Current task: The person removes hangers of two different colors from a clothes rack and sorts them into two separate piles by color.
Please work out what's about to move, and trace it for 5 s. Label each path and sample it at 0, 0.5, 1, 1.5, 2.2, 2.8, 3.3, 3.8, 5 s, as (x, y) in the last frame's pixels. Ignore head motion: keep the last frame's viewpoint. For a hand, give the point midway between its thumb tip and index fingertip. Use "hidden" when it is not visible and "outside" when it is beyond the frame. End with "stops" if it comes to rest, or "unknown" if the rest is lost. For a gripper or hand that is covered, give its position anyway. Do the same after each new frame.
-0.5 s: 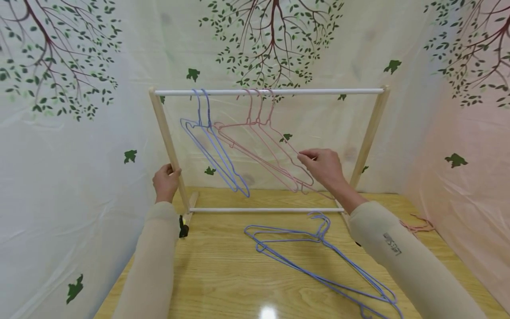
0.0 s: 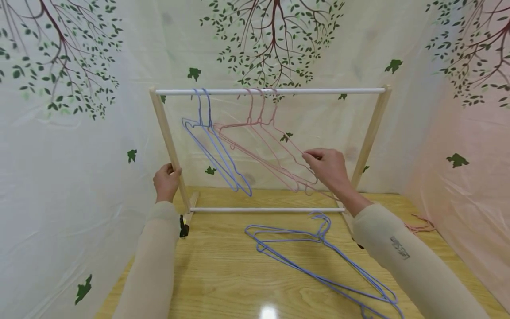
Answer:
pink hanger with small hooks: (279, 151) (290, 149) (299, 149) (302, 149) (307, 151) (318, 147) (312, 150) stops
pink notched wire hanger: (265, 146) (277, 143) (286, 143) (289, 143) (298, 146) (308, 144) (300, 146) stops
right hand: (303, 154) (316, 154) (325, 158) (328, 159) (332, 155) (347, 148) (339, 155) (338, 160) (343, 158)

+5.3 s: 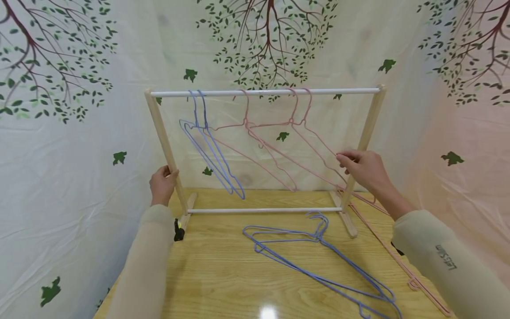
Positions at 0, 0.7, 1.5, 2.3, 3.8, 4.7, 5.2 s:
pink hanger with small hooks: (308, 151) (310, 151) (313, 152) (311, 157) (320, 155) (334, 147) (354, 150)
pink notched wire hanger: (294, 146) (294, 146) (294, 146) (296, 151) (289, 153) (284, 151) (284, 151)
left hand: (176, 168) (167, 143) (292, 125) (316, 159) (321, 156) (285, 134) (236, 118)
right hand: (337, 156) (338, 157) (342, 157) (344, 163) (351, 160) (365, 163) (385, 176)

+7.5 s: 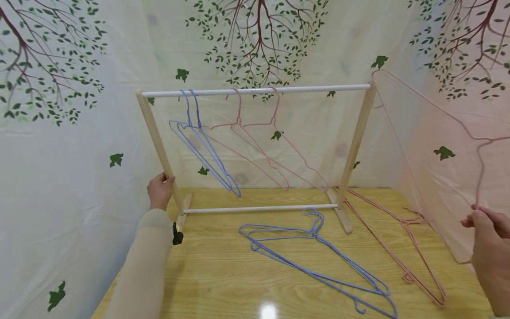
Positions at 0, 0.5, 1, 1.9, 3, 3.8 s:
pink hanger with small hooks: (446, 159) (429, 180) (393, 213) (414, 237) stops
right hand: (472, 206) (454, 216) (418, 237) (433, 239) (337, 157) (306, 155)

